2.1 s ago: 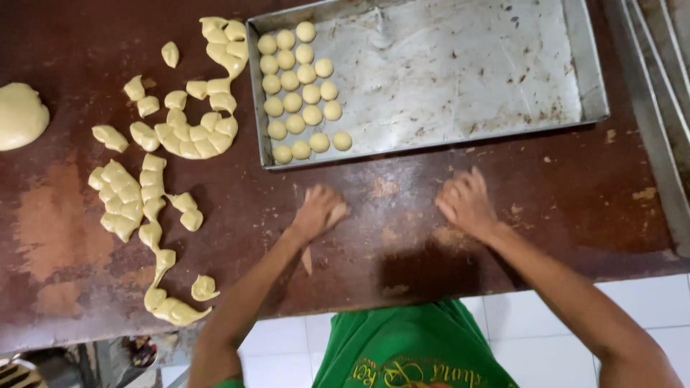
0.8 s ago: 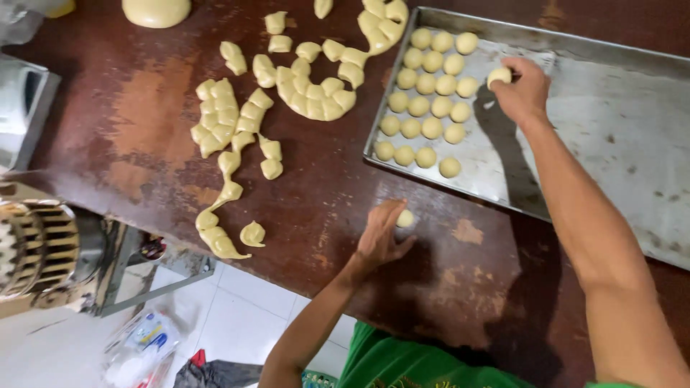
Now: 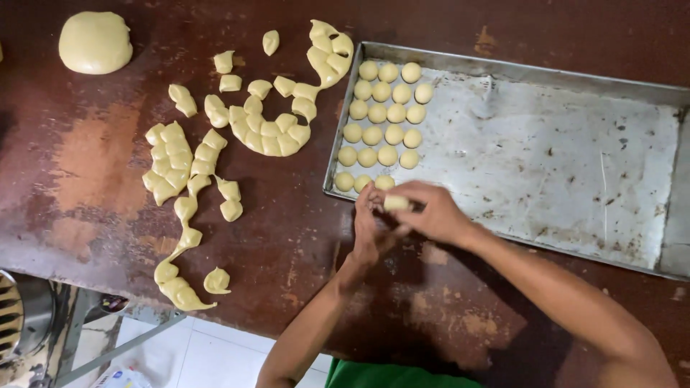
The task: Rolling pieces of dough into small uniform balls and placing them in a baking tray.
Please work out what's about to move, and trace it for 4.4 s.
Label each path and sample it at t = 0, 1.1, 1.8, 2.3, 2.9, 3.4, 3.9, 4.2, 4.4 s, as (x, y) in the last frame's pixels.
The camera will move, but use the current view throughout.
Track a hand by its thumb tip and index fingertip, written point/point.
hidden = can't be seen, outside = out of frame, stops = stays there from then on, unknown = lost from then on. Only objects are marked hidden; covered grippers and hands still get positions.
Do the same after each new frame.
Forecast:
round dough ball: (396, 203) (410, 56) (440, 77) stops
small dough piece: (230, 197) (230, 197) (230, 197) (262, 209) (370, 267) (372, 269) (386, 284) (395, 281) (371, 291)
small dough piece: hidden hidden hidden hidden hidden hidden hidden (504, 310) (536, 334)
round dough ball: (410, 158) (410, 158) (410, 158) (410, 158) (409, 162) (386, 159) (417, 175) stops
left hand: (412, 223)/(374, 186) (363, 239)/(342, 214) (305, 231)/(291, 220) (265, 211)/(263, 203) (374, 274)/(369, 252) (378, 278)/(372, 259) (394, 290)/(385, 264) (409, 298)/(396, 277) (380, 296)/(376, 280)
right hand: (393, 217)/(382, 196) (416, 60)/(408, 52) (444, 145)/(447, 115) (485, 257)/(488, 244) (405, 172)/(411, 153) (377, 175)/(382, 157) (397, 290)/(394, 270) (518, 314)/(518, 308) (543, 345)/(541, 343)

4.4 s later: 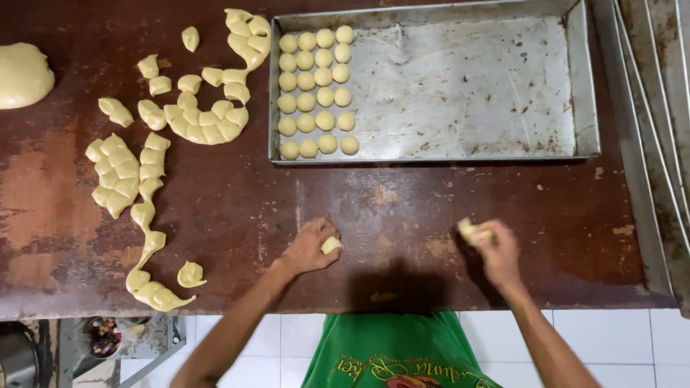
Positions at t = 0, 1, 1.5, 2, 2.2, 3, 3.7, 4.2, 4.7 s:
small dough piece: (331, 246) (332, 241) (334, 230) (337, 218) (338, 213) (336, 232) (334, 229) (332, 227) (357, 109)
small dough piece: (471, 232) (466, 228) (455, 222) (442, 215) (436, 212) (434, 214) (432, 217) (368, 143) (366, 144)
left hand: (338, 245)/(333, 235) (337, 234)/(340, 220) (359, 219)/(358, 205) (386, 226)/(389, 212) (353, 219)/(349, 205) (335, 230)/(343, 223) (365, 248)/(364, 232) (336, 232)/(335, 217) (365, 115)/(360, 94)
right hand: (478, 238)/(477, 237) (449, 221)/(456, 209) (431, 209)/(440, 197) (391, 219)/(400, 200) (422, 214)/(425, 208) (431, 223)/(432, 218) (419, 230)/(419, 216) (367, 146)/(361, 130) (370, 137)/(376, 117)

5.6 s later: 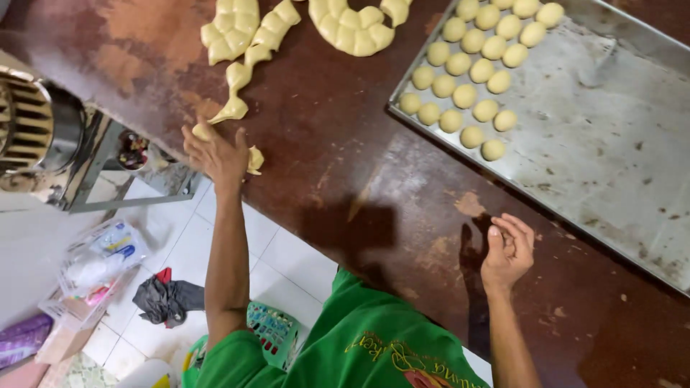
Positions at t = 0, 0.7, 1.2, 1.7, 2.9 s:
long strip of dough: (205, 133) (231, 149) (460, 209) (447, 193) (501, 222)
left hand: (245, 133)/(213, 118) (242, 116)/(236, 118) (450, 192)/(461, 192) (393, 142)/(386, 142) (424, 172)/(435, 171)
right hand: (495, 230)/(498, 222) (433, 255)/(436, 250) (461, 228)/(470, 210) (507, 248)/(516, 239) (623, 291)/(627, 285)

